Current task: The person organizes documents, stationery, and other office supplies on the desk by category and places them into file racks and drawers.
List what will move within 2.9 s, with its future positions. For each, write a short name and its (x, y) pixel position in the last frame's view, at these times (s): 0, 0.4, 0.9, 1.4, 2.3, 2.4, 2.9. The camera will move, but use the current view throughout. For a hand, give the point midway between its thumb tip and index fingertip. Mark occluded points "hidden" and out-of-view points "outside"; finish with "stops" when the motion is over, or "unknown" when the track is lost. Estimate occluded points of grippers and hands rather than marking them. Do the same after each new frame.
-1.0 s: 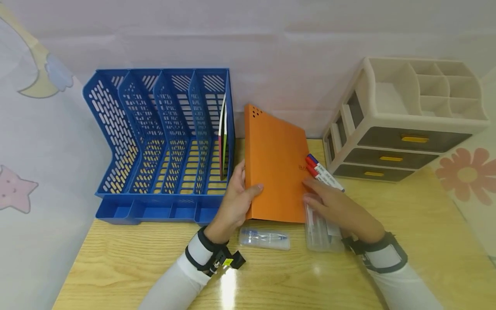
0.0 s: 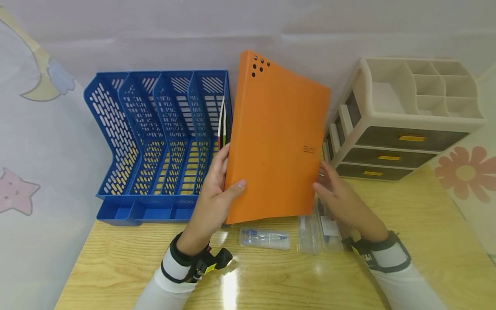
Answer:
orange folder: (277, 143) (291, 139) (296, 143) (289, 145) (251, 129) (243, 127) (210, 131)
left hand: (242, 161) (242, 161) (252, 166) (259, 170) (220, 162) (212, 160) (182, 156)
right hand: (322, 172) (338, 168) (340, 168) (336, 170) (329, 177) (329, 177) (333, 183)

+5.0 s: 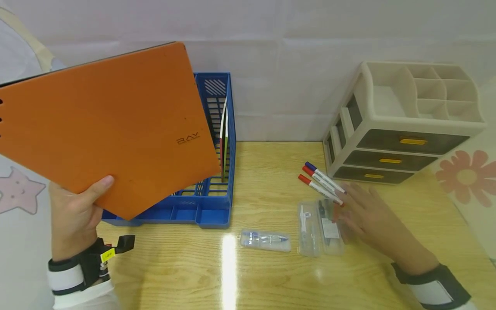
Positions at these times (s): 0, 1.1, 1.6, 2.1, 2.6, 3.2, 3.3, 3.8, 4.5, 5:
orange folder: hidden (95, 120) (100, 114) (113, 108) (126, 101) (134, 98) (136, 98) (143, 99) (157, 115) (166, 124)
right hand: (345, 205) (349, 203) (344, 206) (338, 210) (328, 209) (308, 208) (304, 207) (294, 205) (294, 195) (297, 187)

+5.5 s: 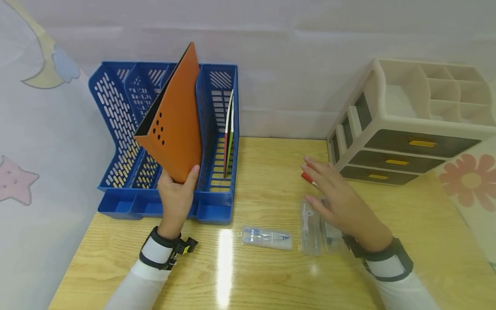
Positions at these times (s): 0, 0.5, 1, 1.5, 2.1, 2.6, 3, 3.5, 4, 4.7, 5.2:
left hand: (195, 162) (188, 158) (153, 179) (229, 196) (257, 202) (263, 205) (270, 211) (276, 213) (282, 220) (285, 226) (284, 225)
right hand: (311, 182) (314, 183) (327, 185) (339, 189) (343, 197) (342, 196) (364, 186) (425, 156) (437, 146) unknown

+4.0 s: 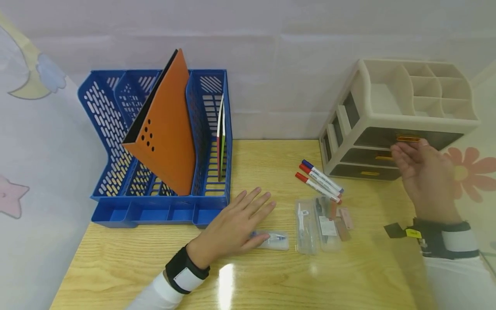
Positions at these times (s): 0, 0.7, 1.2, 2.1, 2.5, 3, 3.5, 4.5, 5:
translucent gray drawer with yellow handle: (408, 139) (411, 143) (414, 146) (422, 155) (423, 158) (422, 161) stops

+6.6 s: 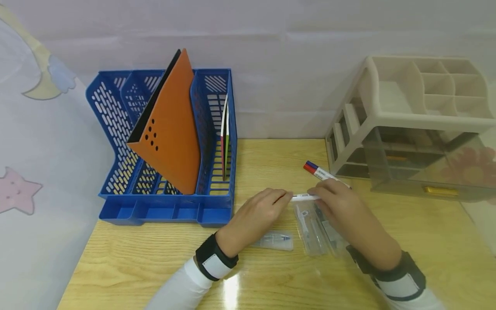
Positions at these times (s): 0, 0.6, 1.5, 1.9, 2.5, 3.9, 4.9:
white marker with red cap: (302, 198) (304, 183) (328, 189) (398, 182) (442, 160) (406, 155) (373, 157)
left hand: (293, 199) (291, 192) (305, 206) (300, 204) (280, 213) (275, 220) (274, 221)
right hand: (319, 198) (321, 182) (335, 185) (416, 178) (453, 147) (400, 146) (391, 146)

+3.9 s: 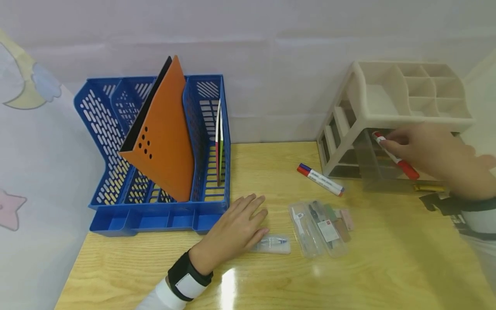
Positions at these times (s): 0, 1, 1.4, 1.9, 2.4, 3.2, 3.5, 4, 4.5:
white marker with red cap: (395, 155) (364, 158) stops
left hand: (272, 223) (271, 224) (268, 222) (269, 214) (272, 214) (275, 216) (282, 212) (293, 207) (294, 205)
right hand: (389, 146) (380, 147) (380, 149) (399, 157) (411, 174) (337, 203) (328, 194) (331, 190) (334, 188)

